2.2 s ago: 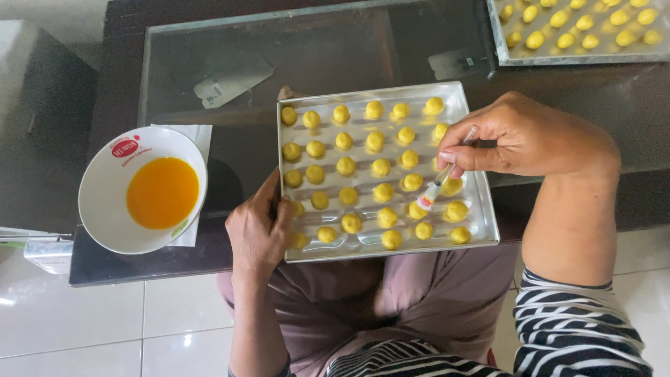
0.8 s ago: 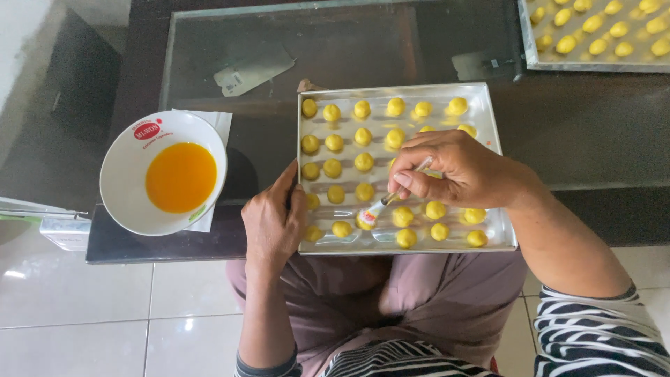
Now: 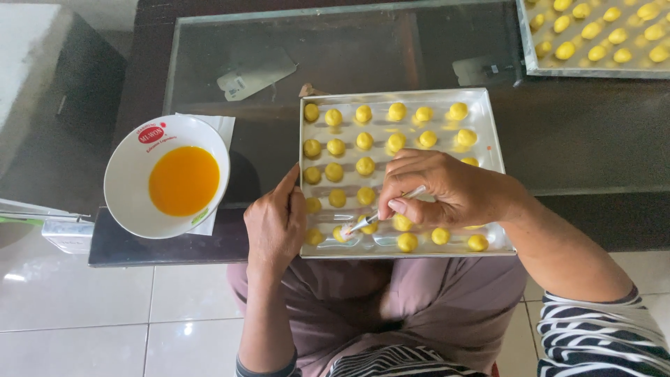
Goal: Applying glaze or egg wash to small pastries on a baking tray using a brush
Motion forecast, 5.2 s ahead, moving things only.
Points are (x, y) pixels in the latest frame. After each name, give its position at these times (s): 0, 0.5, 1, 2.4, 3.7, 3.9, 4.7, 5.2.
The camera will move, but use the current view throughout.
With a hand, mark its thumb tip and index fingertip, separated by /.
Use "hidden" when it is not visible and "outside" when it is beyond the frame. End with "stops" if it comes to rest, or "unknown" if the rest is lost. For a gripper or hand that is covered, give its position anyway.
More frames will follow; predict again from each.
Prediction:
small pastry brush with clear handle: (379, 215) (355, 222) (352, 199) (342, 145) (357, 112) (356, 114) (400, 91) (396, 105)
right hand: (393, 204)/(391, 217) (370, 225)/(353, 230) (372, 201)/(356, 204) (356, 147)/(342, 148) (369, 111)/(358, 109) (370, 113)/(358, 113) (420, 81)/(406, 93) (409, 90)/(401, 103)

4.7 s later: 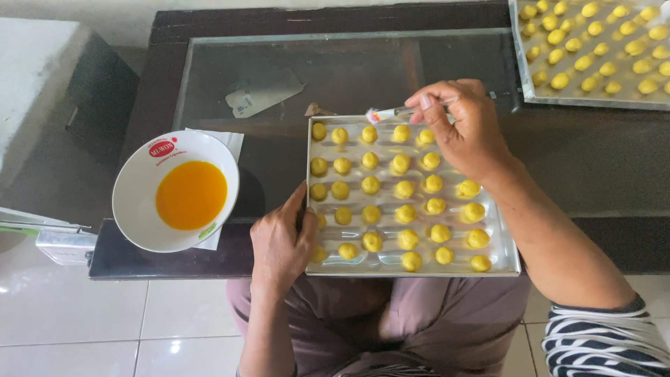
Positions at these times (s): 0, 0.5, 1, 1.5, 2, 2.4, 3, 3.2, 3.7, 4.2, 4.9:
small pastry brush with clear handle: (406, 110) (402, 123) (430, 111) (438, 111) (450, 109) (454, 107) (495, 99) (481, 105) (488, 104) (499, 135) (479, 121)
right hand: (426, 101)/(411, 112) (415, 109)/(407, 121) (445, 98)/(435, 108) (452, 96)/(442, 106) (468, 89)/(453, 101) (466, 85)/(458, 99) (510, 61)/(503, 82) (491, 74)/(487, 95) (502, 80)/(493, 92) (510, 114)/(503, 122) (494, 105)/(486, 110)

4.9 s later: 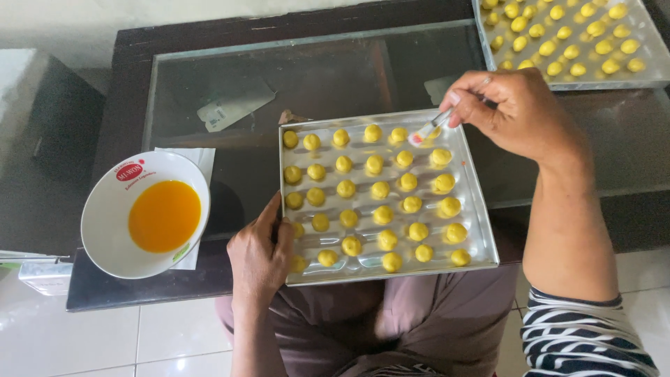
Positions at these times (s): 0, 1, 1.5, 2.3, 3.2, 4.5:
small pastry brush with clear handle: (444, 117) (421, 130) (402, 137) (374, 153) (365, 155) (336, 158)
right hand: (456, 100)/(450, 106) (427, 112)/(426, 118) (409, 120)/(412, 136) (383, 140)/(382, 154) (377, 144)/(373, 154) (351, 158)/(342, 159)

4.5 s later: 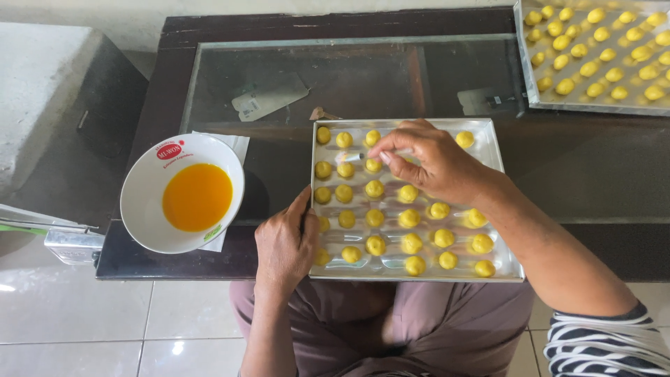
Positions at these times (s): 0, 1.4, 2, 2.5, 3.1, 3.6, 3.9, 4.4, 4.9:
small pastry brush with clear handle: (371, 155) (359, 181) (376, 180) (378, 181) (397, 177) (409, 167) (427, 162) (433, 164) (454, 158)
right hand: (386, 156)/(376, 156) (380, 179)/(366, 183) (392, 170)/(382, 178) (391, 174)/(385, 182) (405, 162)/(405, 178) (417, 150)/(415, 166) (435, 145)/(431, 155) (434, 150)/(438, 162) (457, 140)/(458, 148)

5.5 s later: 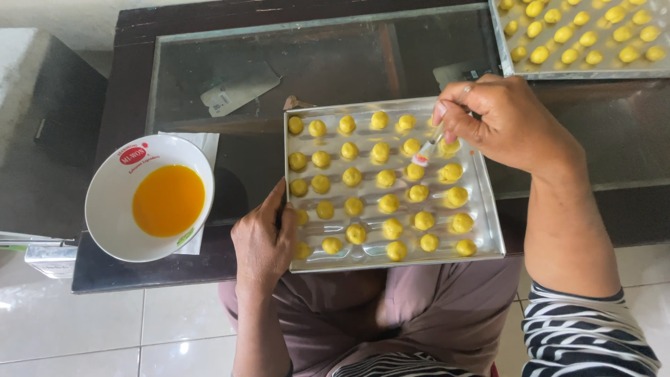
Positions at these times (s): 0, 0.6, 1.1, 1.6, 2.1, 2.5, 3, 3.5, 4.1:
small pastry brush with clear handle: (438, 134) (463, 130) (469, 136) (477, 161) (480, 150) (469, 151) (438, 154) (436, 155) (413, 161)
right hand: (442, 112)/(440, 118) (469, 109)/(463, 115) (475, 114)/(471, 118) (485, 148)/(475, 147) (489, 137)/(480, 134) (478, 136)/(472, 135) (445, 143)/(439, 137) (441, 145)/(440, 144) (419, 154)/(415, 149)

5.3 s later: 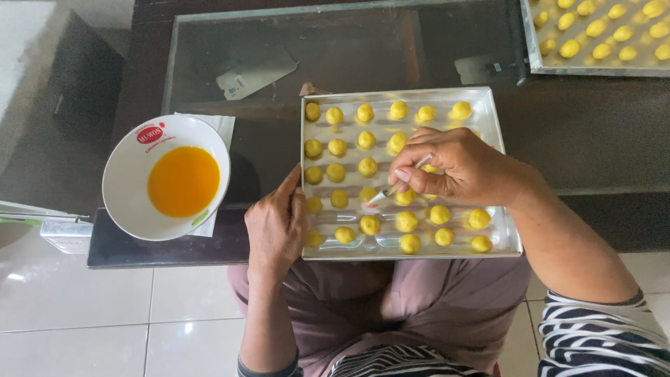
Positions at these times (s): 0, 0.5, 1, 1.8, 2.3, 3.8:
small pastry brush with clear handle: (397, 182) (389, 178) (398, 178) (371, 181) (362, 187) (369, 224)
right hand: (402, 174)/(404, 184) (397, 169)/(398, 180) (400, 168)/(407, 178) (391, 175)/(383, 181) (372, 191)/(361, 193) (386, 221)/(376, 228)

